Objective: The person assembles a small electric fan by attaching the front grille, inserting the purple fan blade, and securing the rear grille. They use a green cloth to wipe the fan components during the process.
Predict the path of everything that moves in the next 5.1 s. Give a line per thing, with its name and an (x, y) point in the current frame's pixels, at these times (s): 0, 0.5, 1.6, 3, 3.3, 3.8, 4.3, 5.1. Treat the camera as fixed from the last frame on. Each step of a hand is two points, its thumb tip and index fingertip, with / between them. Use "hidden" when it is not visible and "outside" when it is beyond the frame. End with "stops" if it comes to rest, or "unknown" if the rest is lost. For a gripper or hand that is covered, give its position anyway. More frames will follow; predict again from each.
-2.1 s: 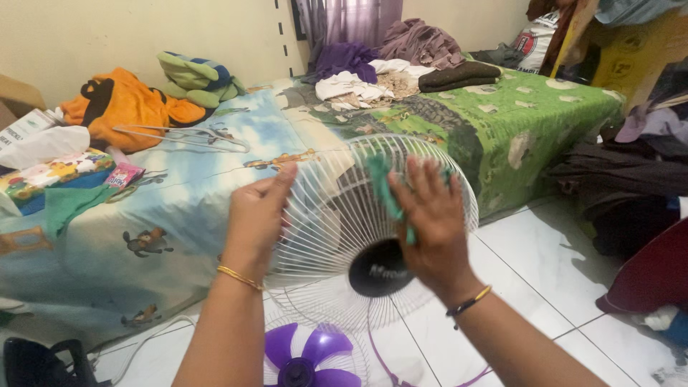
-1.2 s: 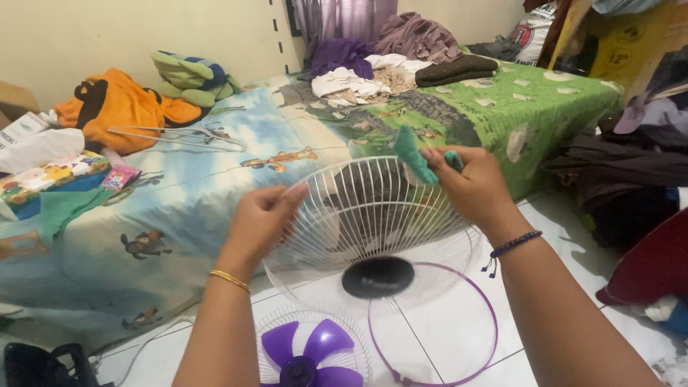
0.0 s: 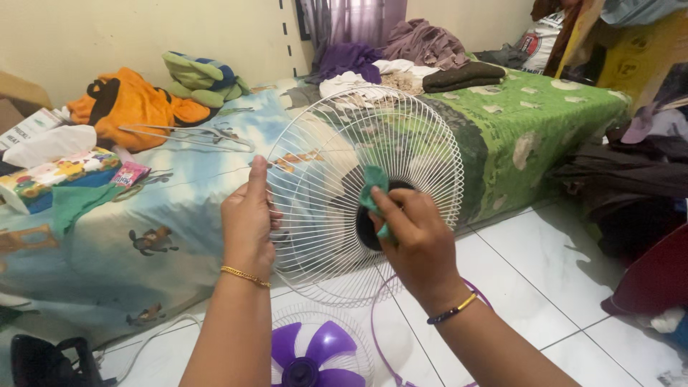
white front grille with black logo hub: (365, 202) (345, 178) (389, 223) (313, 229) (293, 276) (289, 365) (282, 360) (276, 324)
green wiping cloth: (374, 190) (386, 237) (445, 150) (469, 292) (441, 374) outside (430, 302) (455, 231)
purple plastic rim ring: (434, 331) (434, 331) (434, 331) (434, 331) (434, 331) (424, 321) (424, 269) (419, 252)
left hand: (258, 159)/(266, 198) (222, 162)/(235, 198) (268, 165)/(265, 202) (238, 237)/(243, 214) (214, 295)/(213, 280) outside outside (408, 253)/(394, 226)
right hand: (377, 220)/(375, 192) (385, 244)/(385, 229) (461, 121)/(457, 97) (464, 284)/(474, 295) (435, 386)/(445, 375) outside (426, 315)/(425, 309) (436, 249)/(433, 239)

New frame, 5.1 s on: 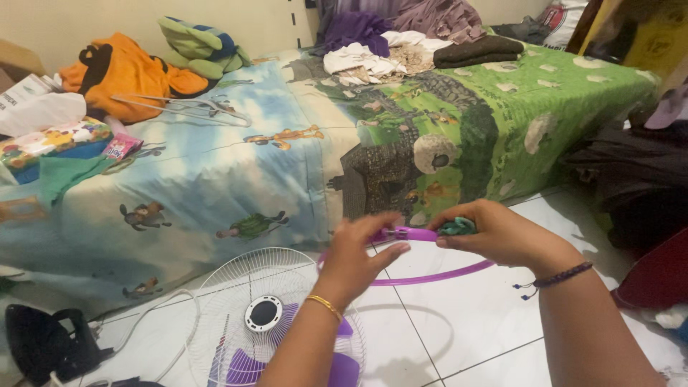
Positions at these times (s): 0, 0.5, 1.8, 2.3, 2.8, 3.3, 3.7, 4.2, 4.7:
green wiping cloth: (457, 227) (396, 197) hidden hidden hidden hidden hidden hidden hidden
purple plastic rim ring: (414, 256) (406, 261) (444, 251) (425, 226) (432, 207) (465, 250) (429, 198) (423, 237) (410, 215)
left hand: (405, 248)/(391, 218) (398, 231)/(376, 184) (390, 231)/(389, 221) (359, 247)/(360, 229) (369, 223)/(368, 225) (413, 227)/(412, 230) (344, 234)/(345, 232) (405, 216)/(414, 217) (351, 223)/(357, 226)
right hand: (435, 245)/(433, 233) (395, 234)/(382, 204) (419, 187)/(427, 196) (492, 150)/(489, 177) (495, 145)/(486, 171) (416, 181)/(422, 189) (516, 139)/(503, 163) (413, 185)/(415, 190) (480, 149)/(467, 170)

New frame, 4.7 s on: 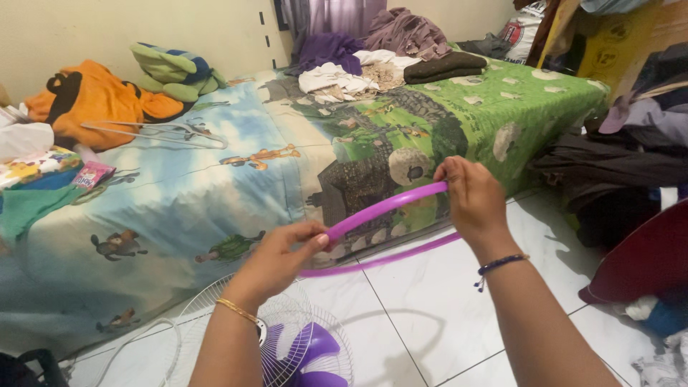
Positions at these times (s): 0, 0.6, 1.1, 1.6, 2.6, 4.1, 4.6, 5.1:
green wiping cloth: hidden hidden (469, 203) (494, 179) (497, 168) (479, 165) (366, 217) (327, 272)
purple plastic rim ring: (387, 228) (384, 229) (376, 275) (379, 275) (399, 259) (467, 274) (470, 265) (426, 257)
left hand: (329, 239)/(335, 241) (328, 231)/(327, 234) (319, 218)/(325, 202) (288, 202)/(301, 197) (276, 209)/(298, 209) (364, 239)/(387, 253) (341, 222)/(361, 226) (288, 226)/(304, 216)
right hand: (448, 161)/(439, 182) (453, 161)/(444, 184) (476, 158)/(458, 172) (521, 148)/(491, 154) (488, 148)/(492, 135) (487, 140)/(485, 143) (355, 210)/(357, 190) (315, 286)/(311, 277)

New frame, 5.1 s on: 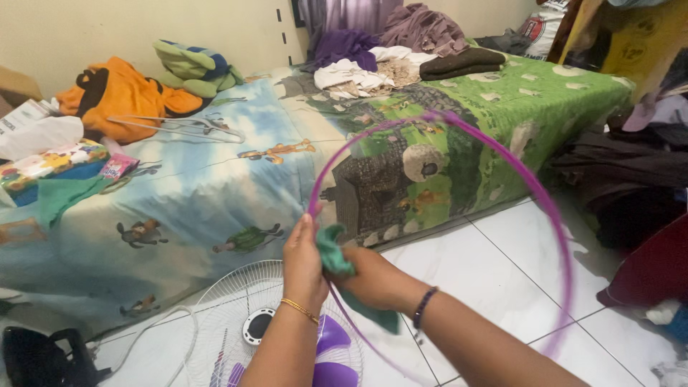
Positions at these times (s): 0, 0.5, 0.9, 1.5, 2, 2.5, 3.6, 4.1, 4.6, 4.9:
white front grille with black logo hub: (259, 327) (259, 327) (259, 327) (259, 327) (259, 327) (259, 327) (262, 313) (258, 315) (260, 315) (265, 312)
green wiping cloth: (342, 263) (477, 113) (464, 136) (409, 201) (445, 274) (439, 356) stops
purple plastic rim ring: (441, 253) (435, 230) (442, 268) (360, 316) (334, 320) (372, 315) (418, 324) (422, 330) (426, 331) (421, 326)
left hand: (306, 220)/(321, 211) (304, 216)/(322, 210) (318, 214)/(336, 208) (265, 251)/(273, 239) (250, 297)/(253, 288) (283, 314)/(284, 309) (234, 369)/(202, 377) (247, 373)/(239, 378) (251, 380)/(226, 383) outside/(226, 379)
right hand: (330, 277)/(327, 269) (463, 132)/(471, 109) (474, 162)/(466, 132) (415, 199)/(405, 189) (436, 260)/(446, 258) (445, 313)/(444, 317) (475, 300)/(470, 297) (476, 312)/(475, 304) (466, 306)/(472, 290) (405, 284)/(408, 272)

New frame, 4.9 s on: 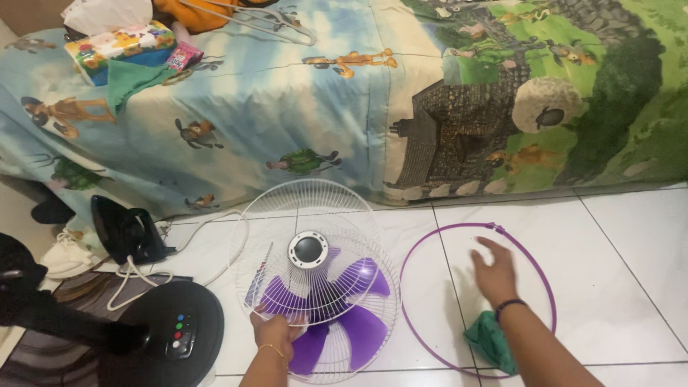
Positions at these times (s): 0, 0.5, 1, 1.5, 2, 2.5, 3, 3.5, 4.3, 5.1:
white front grille with black logo hub: (308, 250) (418, 261) (462, 275) (462, 276) (406, 267) stops
purple fan blade: (326, 307) (326, 307) (326, 307) (326, 307) (326, 307) (307, 303) (298, 300) (286, 262) (439, 259) (383, 260)
black plastic lock nut: hidden hidden hidden hidden hidden hidden hidden (304, 339) (317, 320) (323, 329)
left hand: (285, 324)/(266, 306) (358, 296)/(347, 278) (333, 289)/(328, 276) (267, 336)/(256, 323) (203, 265)/(212, 259) (236, 277)/(239, 263) (268, 272)/(276, 264) (241, 260)/(244, 250) (317, 329)/(328, 324) (315, 291)/(322, 283)
right hand: (471, 252)/(477, 238) (501, 251)/(494, 243) (544, 300)/(541, 293) (532, 310)/(558, 305) (380, 251)/(382, 250) (319, 296)/(323, 269) (307, 321)/(313, 278) (308, 284)/(314, 247) (451, 281)/(478, 252) (339, 300)/(337, 285)

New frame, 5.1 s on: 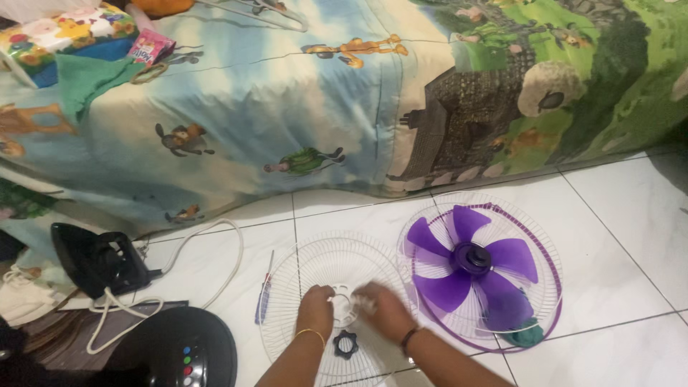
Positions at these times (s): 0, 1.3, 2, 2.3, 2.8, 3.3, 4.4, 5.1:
white rear grille with slotted hub: (342, 307) (342, 307) (324, 301) (296, 252) (252, 210) (97, 180) outside outside
left hand: (328, 303)/(334, 293) (278, 323)/(263, 294) (266, 331)/(240, 323) (196, 282)/(201, 275) (126, 317)/(134, 299) outside outside outside
right hand: (357, 310)/(352, 294) (409, 265)/(409, 238) (377, 264)/(390, 243) (377, 195)/(367, 202) (316, 189)/(247, 197) (285, 172)/(201, 224) (183, 297)/(183, 272) (145, 304)/(140, 277)

